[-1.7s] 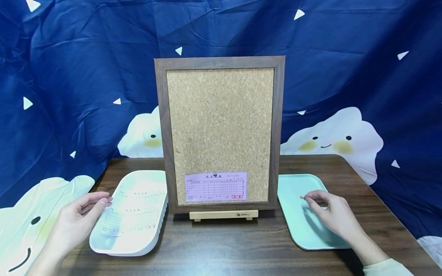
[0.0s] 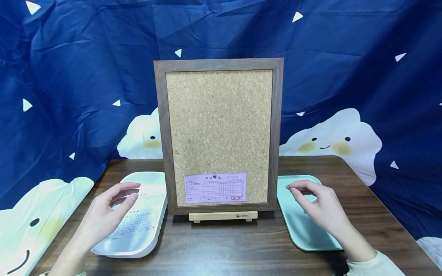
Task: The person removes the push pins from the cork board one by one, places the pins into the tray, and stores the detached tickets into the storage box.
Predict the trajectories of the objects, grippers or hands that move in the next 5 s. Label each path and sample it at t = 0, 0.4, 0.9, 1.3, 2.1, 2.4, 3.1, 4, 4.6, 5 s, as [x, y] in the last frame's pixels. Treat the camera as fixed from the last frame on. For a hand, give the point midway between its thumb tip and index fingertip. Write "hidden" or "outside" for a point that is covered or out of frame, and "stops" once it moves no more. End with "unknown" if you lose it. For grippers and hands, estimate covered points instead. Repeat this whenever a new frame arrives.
left hand: [144, 190] [152, 188] [160, 187] [165, 186] [173, 184] [176, 182] [183, 181] [189, 182] [192, 184] [193, 184]
right hand: [295, 189] [285, 188] [276, 184] [271, 183] [263, 179] [258, 179] [252, 177] [245, 177] [241, 178] [238, 179]

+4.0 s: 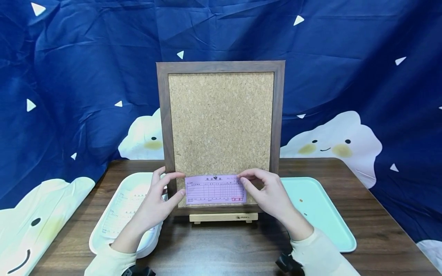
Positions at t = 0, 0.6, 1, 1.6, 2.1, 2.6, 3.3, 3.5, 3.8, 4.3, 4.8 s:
left hand: [190, 183] [193, 185] [194, 185] [195, 188] [197, 189] stops
right hand: [246, 178] [242, 179] [239, 180] [234, 181] [229, 180] [226, 180] [221, 179] stops

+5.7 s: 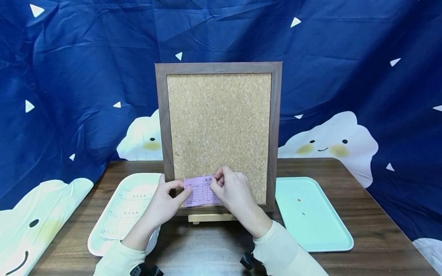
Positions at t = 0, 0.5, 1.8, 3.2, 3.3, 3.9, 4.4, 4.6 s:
pink paper ticket: [212, 191] [212, 191] [206, 190] [193, 189] [192, 190] [185, 191] [179, 191] [176, 190]
dark push pin: [213, 176] [214, 178] [224, 177] [241, 177] [243, 176] [252, 177] [262, 176] [266, 176]
left hand: [196, 191] [196, 192] [189, 191] [173, 190] [172, 189] [166, 187] [160, 186] [156, 185]
right hand: [221, 181] [222, 181] [232, 181] [248, 179] [249, 179] [260, 178] [268, 177] [272, 176]

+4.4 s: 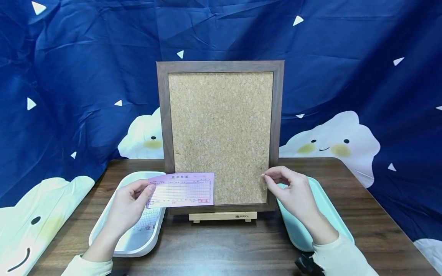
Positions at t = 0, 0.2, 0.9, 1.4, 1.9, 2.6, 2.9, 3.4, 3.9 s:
pink paper ticket: [180, 189] [177, 189] [165, 190] [154, 192] [144, 193] [131, 195] [128, 196] [126, 197] [127, 200]
dark push pin: [263, 176] [267, 175] [277, 177] [286, 180] [290, 182] [298, 188] [301, 189] [302, 192] [302, 196]
left hand: [161, 184] [157, 184] [144, 184] [133, 188] [121, 189] [108, 192] stops
right hand: [269, 176] [273, 176] [285, 177] [294, 181] [298, 184] [305, 189] [308, 190] [309, 193] [309, 197]

